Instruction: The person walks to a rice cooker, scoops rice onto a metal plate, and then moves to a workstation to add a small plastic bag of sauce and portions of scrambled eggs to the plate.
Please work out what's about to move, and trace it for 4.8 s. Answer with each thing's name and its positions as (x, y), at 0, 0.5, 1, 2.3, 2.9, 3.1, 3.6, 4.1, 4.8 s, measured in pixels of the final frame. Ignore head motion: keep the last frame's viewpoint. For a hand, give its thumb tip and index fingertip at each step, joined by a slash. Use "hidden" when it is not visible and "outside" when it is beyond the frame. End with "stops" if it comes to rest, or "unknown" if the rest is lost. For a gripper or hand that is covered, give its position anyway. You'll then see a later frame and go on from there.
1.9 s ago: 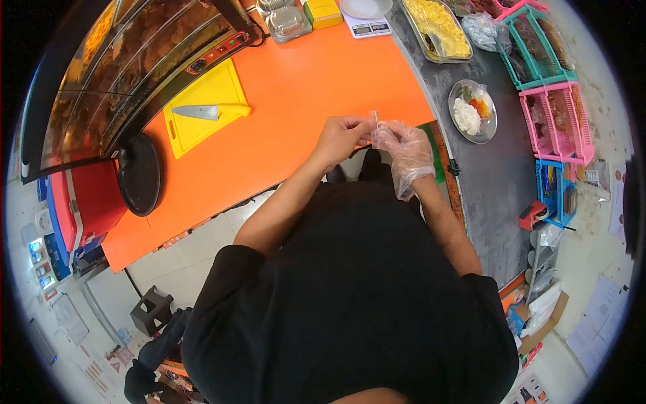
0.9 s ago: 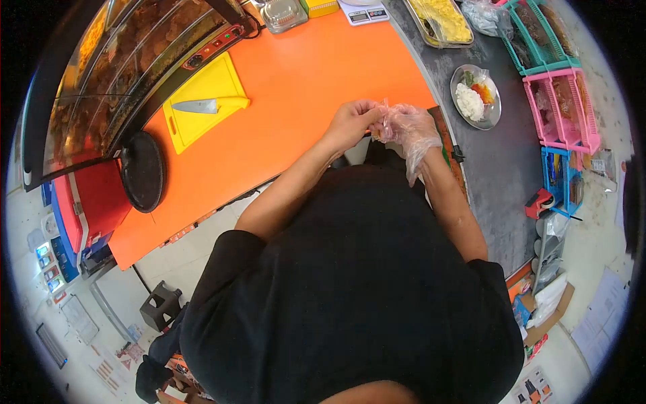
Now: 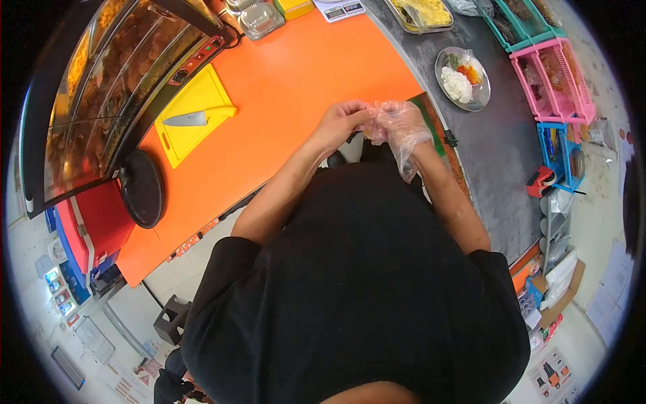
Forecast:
left hand: (372, 108)/(374, 114) (373, 101)/(379, 105) (371, 103)/(377, 108) (376, 113)/(378, 110) (382, 115)/(375, 113) (381, 115)/(375, 111) (381, 121)/(374, 119) stops

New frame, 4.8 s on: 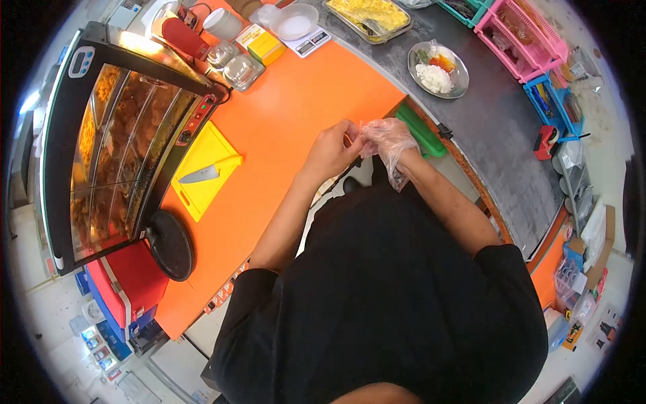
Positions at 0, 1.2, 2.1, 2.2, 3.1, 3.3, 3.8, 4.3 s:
small knotted clear sauce bag: (364, 138) (369, 146) (401, 134) (404, 131) (468, 83) (457, 76) stops
left hand: (360, 135)/(353, 136) (363, 134)/(366, 135) (402, 124)/(395, 127) (403, 122)/(396, 123) (424, 53)/(414, 35) (427, 58)/(422, 43) (431, 55)/(434, 47) (421, 48)/(413, 37)
right hand: (365, 125)/(363, 133) (367, 128)/(369, 139) (404, 114)/(396, 128) (406, 125)/(408, 133) (477, 74)/(480, 76) (465, 69)/(469, 73) (458, 63)/(461, 65) (468, 54)/(468, 59)

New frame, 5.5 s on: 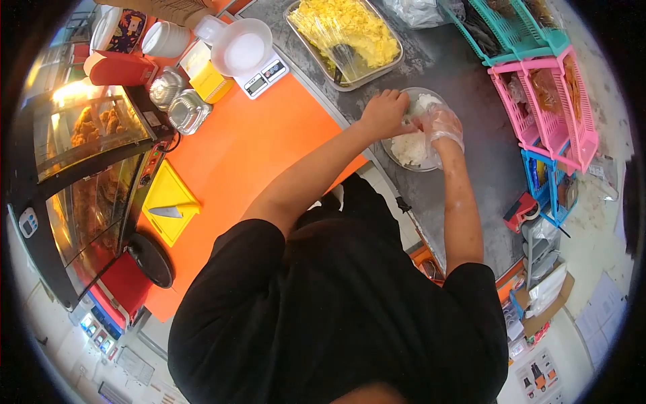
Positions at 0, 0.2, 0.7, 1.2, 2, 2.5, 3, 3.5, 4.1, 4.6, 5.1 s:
small black serving scoop: (341, 57) (341, 57) (341, 57) (341, 57) (345, 48) (359, 42) (351, 35) (335, 21) (333, 26) (329, 38) (325, 42)
clear plastic wrap sheet: (343, 45) (343, 45) (343, 45) (343, 45) (340, 36) (340, 30) (331, 31) (334, 27) (334, 31) (338, 27) (338, 34)
left hand: (406, 117)/(403, 99) (403, 116)/(408, 97) (404, 131)/(412, 120) (301, 71)/(296, 67) (326, 34)/(305, 22) (306, 39)/(298, 41) (311, 37)/(297, 38) (299, 34)/(293, 35) (299, 33)/(294, 32) (299, 34)/(297, 28) (300, 40)/(304, 34)
right hand: (419, 116)/(430, 114) (420, 119)/(432, 119) (396, 92)/(397, 90) (328, 89)/(330, 83) (329, 70)/(331, 70) (325, 62)/(339, 54) (335, 49)/(338, 47) (321, 44)/(325, 35) (332, 43)/(332, 41) (332, 57)/(332, 51) (328, 47)/(331, 46)

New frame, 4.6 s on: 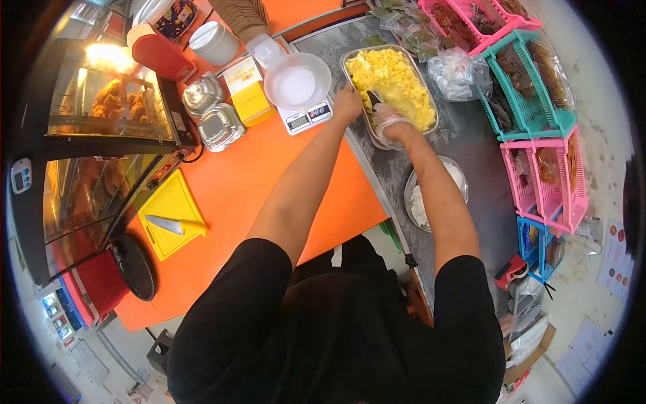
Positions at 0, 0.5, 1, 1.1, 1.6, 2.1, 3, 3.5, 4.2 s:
small black serving scoop: (374, 98) (376, 102) (380, 111) (384, 111) (444, 135) (478, 220) (469, 224) (473, 223) (411, 146)
left hand: (357, 90)/(354, 82) (359, 97)/(361, 90) (357, 104)/(353, 96) (357, 105)/(354, 96) (387, 132)/(385, 128) (444, 228)/(442, 210) (454, 215)/(448, 210) (411, 186)/(406, 185) (357, 139)/(356, 136)
right hand: (377, 118)/(377, 111) (382, 110)/(381, 109) (392, 120)/(390, 128) (395, 120)/(393, 128) (448, 149)/(445, 155) (474, 234)/(470, 233) (452, 237)/(456, 231) (462, 234)/(466, 230) (413, 164)/(414, 164)

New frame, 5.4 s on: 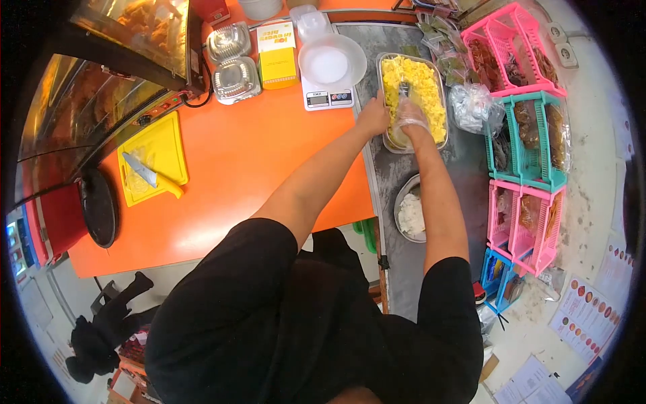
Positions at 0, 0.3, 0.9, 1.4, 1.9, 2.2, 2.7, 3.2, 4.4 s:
small black serving scoop: (404, 89) (400, 91) (396, 106) (398, 110) (395, 127) (393, 127) (394, 122) (404, 124) (438, 193)
clear plastic wrap sheet: (411, 96) (411, 97) (411, 99) (413, 103) (412, 106) (414, 106) (418, 105) (412, 107) (417, 114)
left hand: (388, 106)/(379, 88) (387, 105)/(378, 84) (387, 105)/(377, 84) (389, 107)/(387, 95) (388, 118)/(385, 113) (400, 122)/(393, 118) (408, 106)/(402, 103) (394, 110)/(395, 107) (424, 182)/(426, 179)
right hand: (402, 101)/(402, 99) (404, 108)/(402, 106) (411, 122)/(408, 120) (415, 130)/(413, 127) (407, 142)/(404, 138) (405, 140)/(400, 138) (415, 137)/(407, 139) (424, 144)/(417, 145) (425, 210)/(429, 212)

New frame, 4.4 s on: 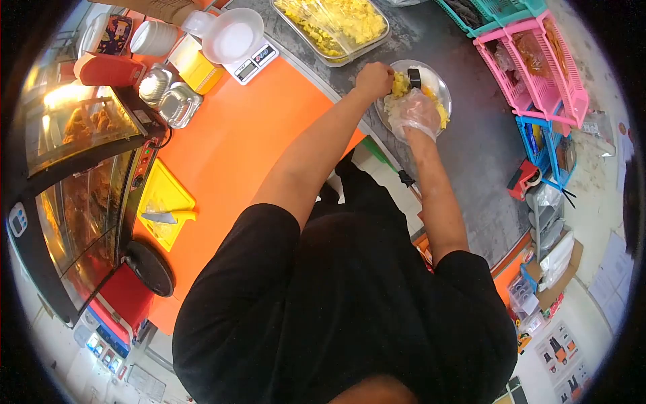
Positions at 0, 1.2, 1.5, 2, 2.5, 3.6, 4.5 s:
small black serving scoop: (414, 78) (340, 31) (329, 39) (319, 30) stops
clear plastic wrap sheet: (333, 24) (333, 24) (333, 24) (333, 24) (329, 22) (342, 11) (342, 11)
left hand: (389, 75)/(392, 72) (391, 76)/(391, 73) (387, 89)/(387, 87) (345, 101)/(338, 103) (335, 41)/(330, 47) (376, 97)/(370, 97) (382, 104)/(385, 97)
right hand: (402, 100)/(410, 101) (347, 47)/(351, 38) (334, 61)/(340, 56) (316, 52)/(321, 47) (434, 60)/(436, 50) (451, 123)/(452, 119) (465, 125)/(466, 121)

